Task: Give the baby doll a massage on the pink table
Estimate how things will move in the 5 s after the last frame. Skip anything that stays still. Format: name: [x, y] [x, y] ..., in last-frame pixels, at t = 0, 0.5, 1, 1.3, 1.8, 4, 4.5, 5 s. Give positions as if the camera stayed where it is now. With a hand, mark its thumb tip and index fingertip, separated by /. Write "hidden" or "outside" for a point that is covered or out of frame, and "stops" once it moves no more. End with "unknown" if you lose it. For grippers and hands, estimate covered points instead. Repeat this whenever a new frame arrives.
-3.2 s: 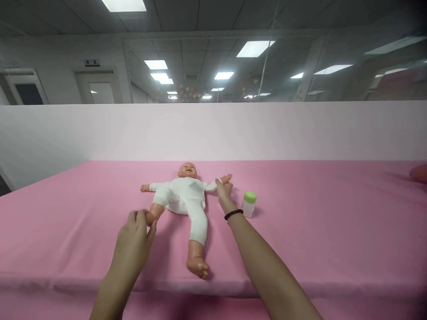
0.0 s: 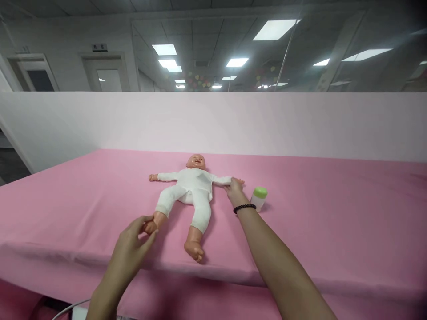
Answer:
left hand: [155, 230]/[154, 222] [182, 185]/[182, 184] [162, 213]/[162, 208] [182, 187]/[180, 188] [158, 227]/[158, 223] unknown
right hand: [231, 176]/[232, 172] [203, 175]/[204, 167] [225, 169]/[229, 166] [200, 179]/[198, 171] [232, 173]/[232, 168] [214, 251]/[215, 240] [211, 196]/[208, 184] [224, 244]/[217, 232]

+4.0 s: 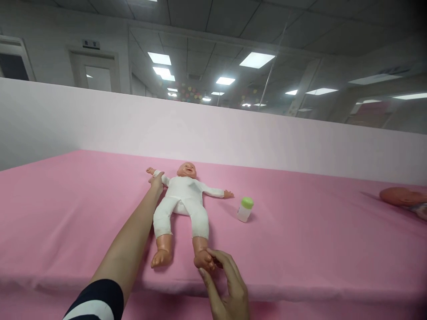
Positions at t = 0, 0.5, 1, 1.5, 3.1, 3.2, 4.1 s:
right hand: [207, 266]/[208, 253] [205, 207]/[202, 195] [217, 258]/[210, 245] [198, 207]/[194, 194] [205, 217]/[196, 205] [213, 233]/[203, 222] [217, 250]/[202, 238]

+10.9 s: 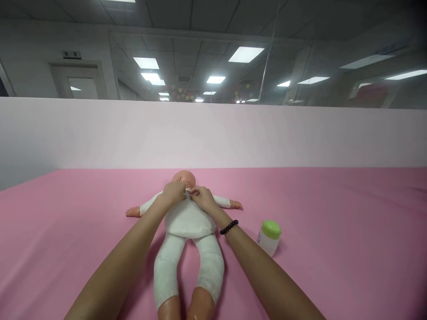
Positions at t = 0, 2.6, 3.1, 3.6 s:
left hand: [184, 194]/[184, 196] [191, 213]/[189, 205] unknown
right hand: [192, 196]/[188, 194] [198, 209]/[193, 208] unknown

